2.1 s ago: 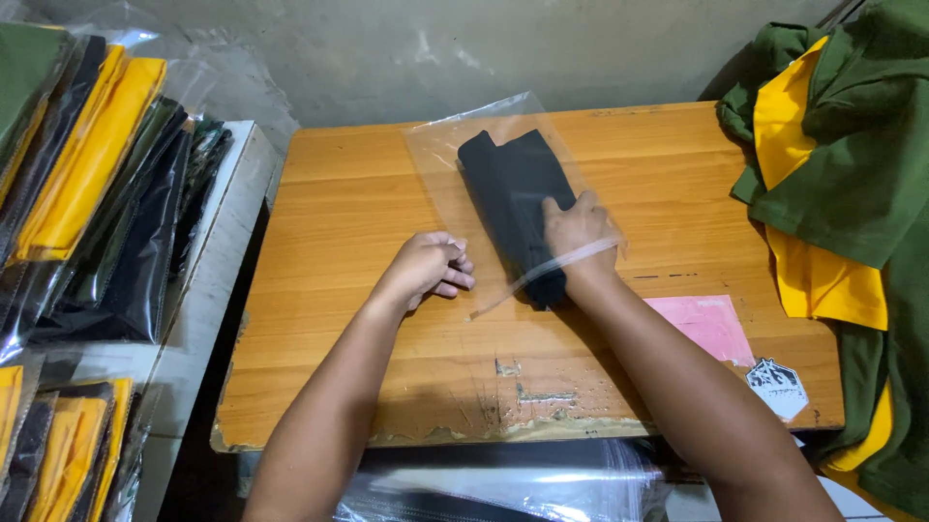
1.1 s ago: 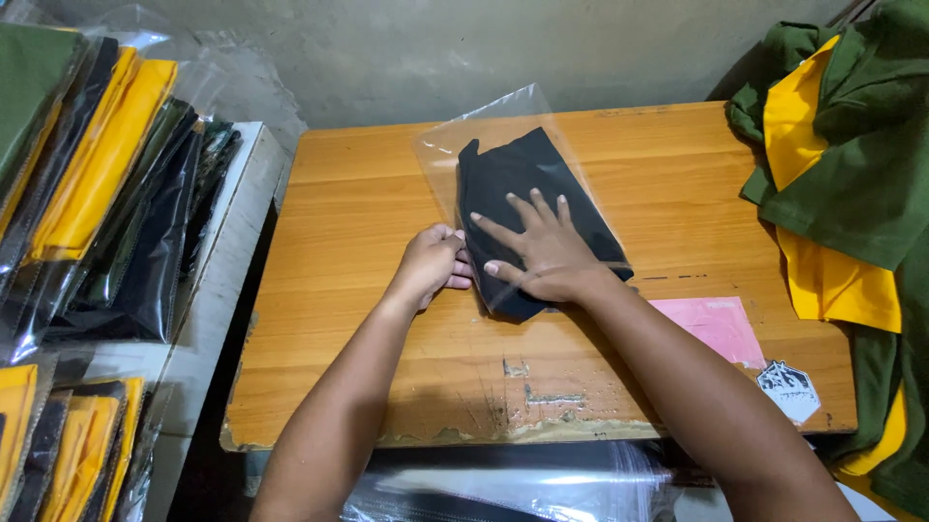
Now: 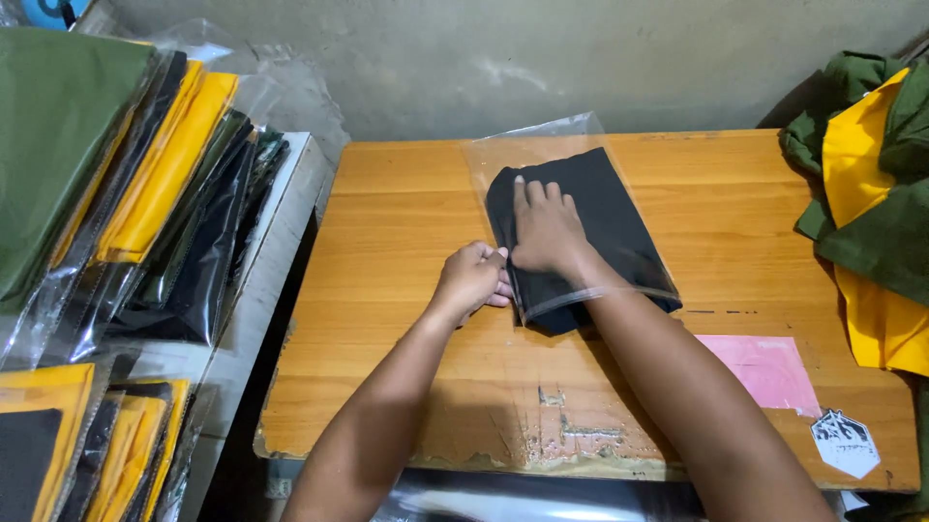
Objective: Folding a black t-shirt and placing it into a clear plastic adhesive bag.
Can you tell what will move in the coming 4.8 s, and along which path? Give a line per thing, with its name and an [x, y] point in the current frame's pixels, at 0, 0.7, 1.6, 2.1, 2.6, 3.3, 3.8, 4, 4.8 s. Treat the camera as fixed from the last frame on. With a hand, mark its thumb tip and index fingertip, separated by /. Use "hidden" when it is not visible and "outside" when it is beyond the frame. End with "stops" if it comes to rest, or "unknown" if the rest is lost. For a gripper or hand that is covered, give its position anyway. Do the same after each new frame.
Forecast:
left hand: [504, 250]/[506, 263] [498, 251]/[506, 262] [502, 248]/[509, 263] [498, 246]/[506, 262] [557, 291]/[509, 223] [502, 305]/[512, 288] [494, 285]/[511, 280] [503, 287]/[519, 289] [517, 318]/[528, 300]
right hand: [524, 251]/[516, 184] [504, 220]/[478, 191] [515, 210]/[549, 159] [519, 218]/[524, 186] [583, 331]/[558, 268] [629, 315]/[644, 280] [638, 286]/[648, 284] [627, 306]/[643, 298] [631, 300]/[621, 292]

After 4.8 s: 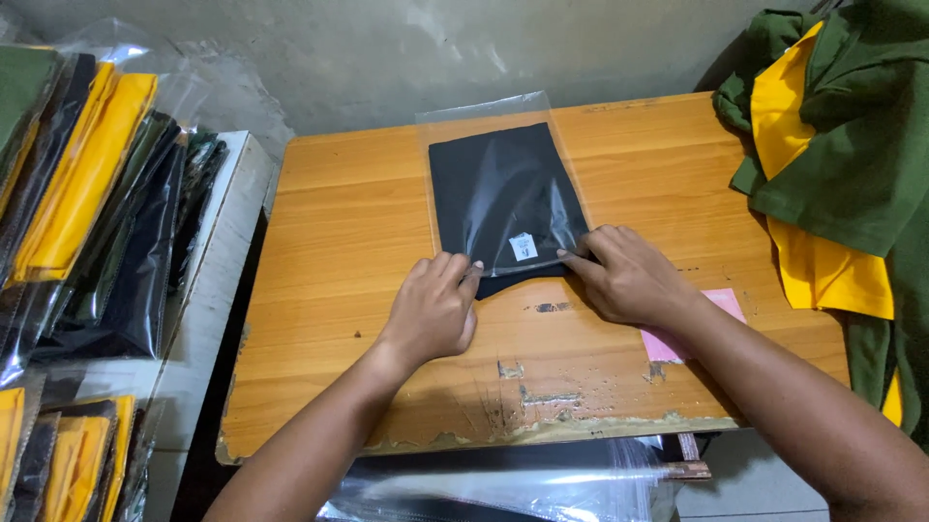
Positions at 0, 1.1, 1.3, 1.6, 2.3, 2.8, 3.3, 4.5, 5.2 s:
folded black t-shirt: [505, 206] [505, 204] [505, 202] [506, 194] [501, 189] [498, 204] [497, 199] [486, 189] [492, 178]
left hand: [468, 298]/[478, 279] [478, 284]/[470, 261] [478, 285]/[459, 268] [474, 265]/[466, 273] [463, 269]/[451, 275] [469, 287]/[455, 264] [482, 279]/[497, 249] [426, 264]/[423, 245] [462, 276]/[463, 237]
right hand: [577, 269]/[567, 262] [567, 269]/[576, 260] [564, 266]/[589, 256] [559, 261]/[587, 260] [564, 254]/[588, 267] [548, 295]/[583, 303] [499, 298]/[492, 266] [503, 256]/[480, 226] [508, 261]/[490, 186]

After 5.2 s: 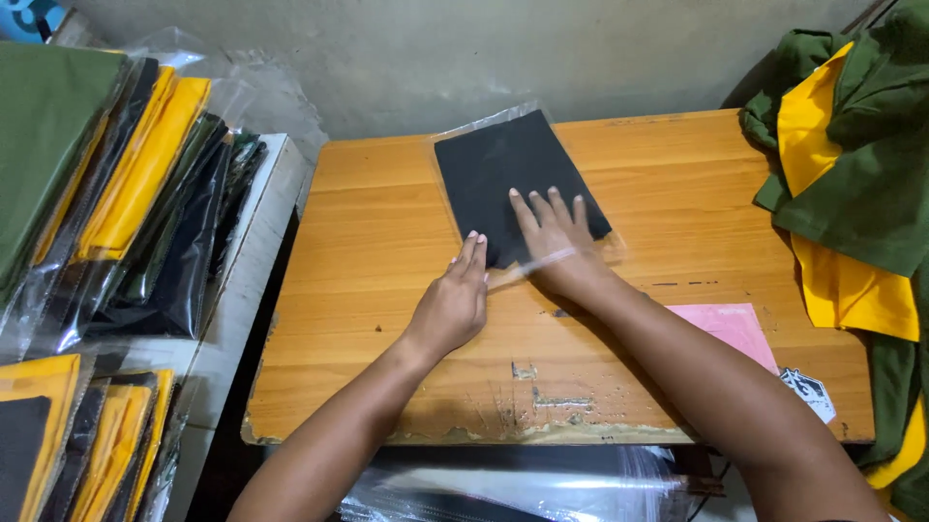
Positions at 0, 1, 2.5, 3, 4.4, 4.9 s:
folded black t-shirt: [517, 186] [503, 181] [502, 176] [501, 177] [502, 222] [511, 242]
clear plastic adhesive bag: [521, 193] [510, 189] [509, 187] [509, 188] [505, 241] [513, 261]
left hand: [484, 277]/[486, 240] [460, 266]/[467, 232] [465, 249]/[459, 230] [466, 250]/[460, 231] [493, 309]/[489, 259] [501, 200]/[493, 157]
right hand: [528, 266]/[514, 193] [539, 233]/[519, 208] [530, 236]/[527, 204] [525, 231]/[531, 218] [511, 251]/[516, 217] [507, 201]/[502, 160]

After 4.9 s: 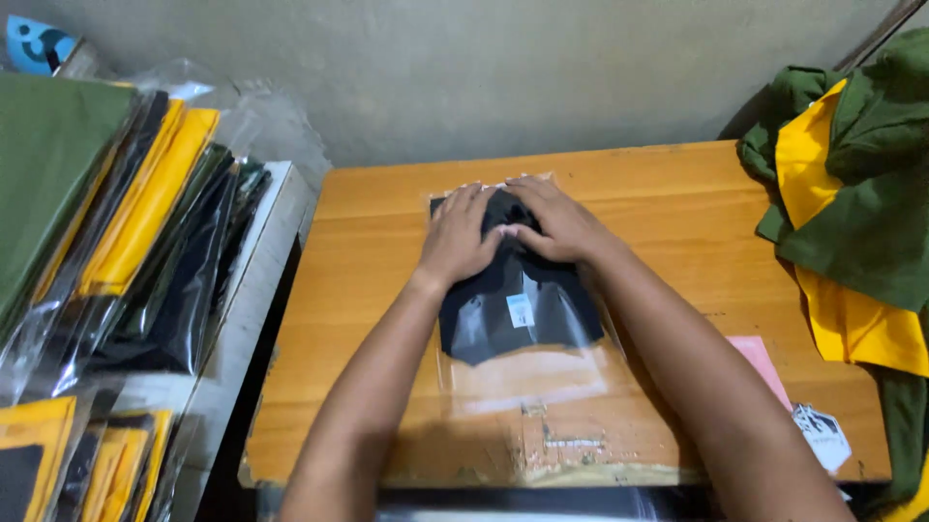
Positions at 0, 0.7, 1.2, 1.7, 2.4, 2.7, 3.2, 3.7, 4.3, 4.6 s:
folded black t-shirt: [514, 273] [510, 273] [507, 270] [506, 266] [510, 271] [511, 272] [509, 264] [505, 264] [509, 246] [501, 237]
clear plastic adhesive bag: [517, 291] [515, 293] [511, 289] [510, 285] [514, 289] [513, 290] [513, 285] [511, 287] [512, 266] [504, 257]
left hand: [504, 231]/[495, 188] [472, 231]/[428, 202] [503, 255]/[483, 216] [487, 256]/[435, 223] [499, 238]/[469, 195] [496, 236]/[448, 196] [472, 231]/[445, 200] [506, 335]/[474, 254] [485, 322]/[477, 261] [488, 371]/[491, 297]
right hand: [510, 232]/[504, 191] [518, 228]/[544, 184] [505, 238]/[498, 201] [523, 237]/[540, 202] [498, 233]/[499, 187] [498, 234]/[518, 186] [536, 234]/[549, 180] [537, 342]/[528, 243] [554, 269]/[560, 218] [514, 376]/[517, 330]

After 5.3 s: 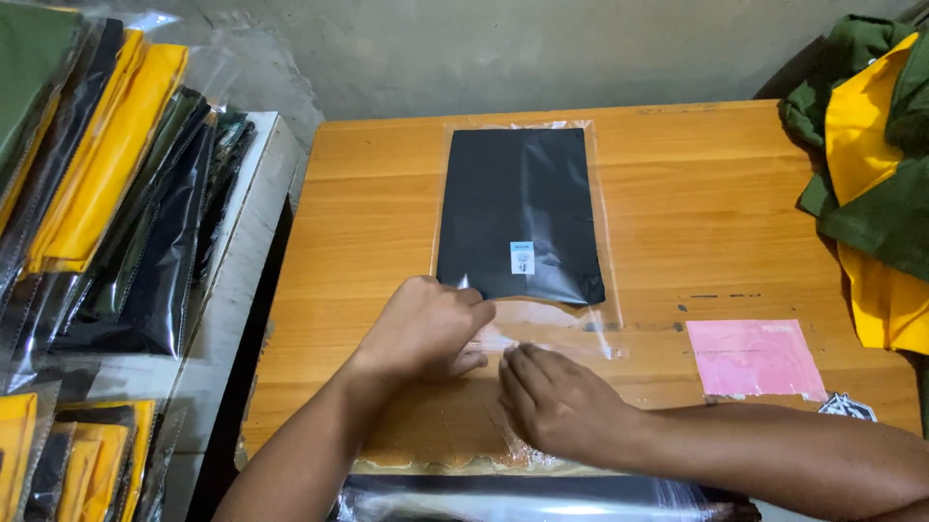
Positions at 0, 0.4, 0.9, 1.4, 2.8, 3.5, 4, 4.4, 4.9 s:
folded black t-shirt: [521, 213] [521, 213] [534, 213] [535, 214] [533, 201] [533, 196] [531, 200] [534, 198] [538, 197]
clear plastic adhesive bag: [524, 235] [521, 227] [537, 226] [540, 225] [540, 217] stops
left hand: [479, 356]/[471, 325] [485, 306]/[471, 311] [524, 318]/[513, 326] [489, 318]/[470, 264] [476, 295]/[485, 268] [497, 291]/[488, 266] [495, 288]/[484, 265] [499, 297]/[492, 257] [499, 281]/[491, 259]
right hand: [498, 391]/[502, 362] [543, 330]/[544, 321] [521, 282]/[515, 238] [548, 302]/[531, 230] [562, 276]/[566, 233] [551, 288]/[553, 246] [556, 281]/[566, 260] [526, 309]/[524, 232] [529, 296]/[524, 224]

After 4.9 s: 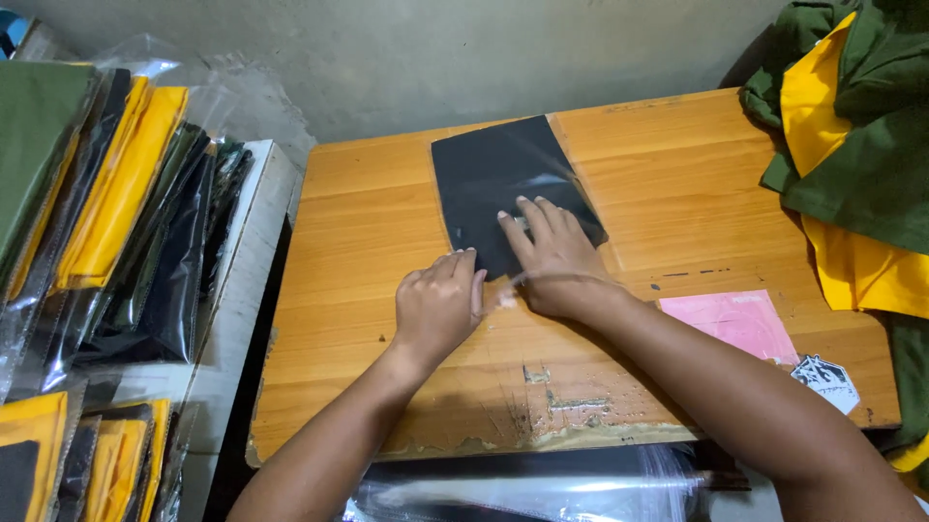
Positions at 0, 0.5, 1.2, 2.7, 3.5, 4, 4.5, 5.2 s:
folded black t-shirt: [512, 194] [516, 194] [513, 201] [513, 272] [512, 268] [511, 267] [509, 267] [501, 272]
clear plastic adhesive bag: [517, 209] [519, 209] [520, 218] [518, 303] [518, 297] [516, 296] [514, 294] [506, 299]
left hand: [482, 274]/[473, 254] [493, 281]/[485, 252] [512, 310]/[498, 317] [500, 257]/[486, 255] [488, 227]/[437, 191] [514, 275]/[494, 222] [512, 267]/[476, 212] [436, 250]/[399, 242]
right hand: [515, 289]/[504, 221] [516, 257]/[505, 222] [496, 315]/[475, 267] [518, 283]/[525, 250] [527, 230]/[552, 170] [491, 339]/[483, 229] [508, 281]/[512, 211] [546, 231]/[583, 221]

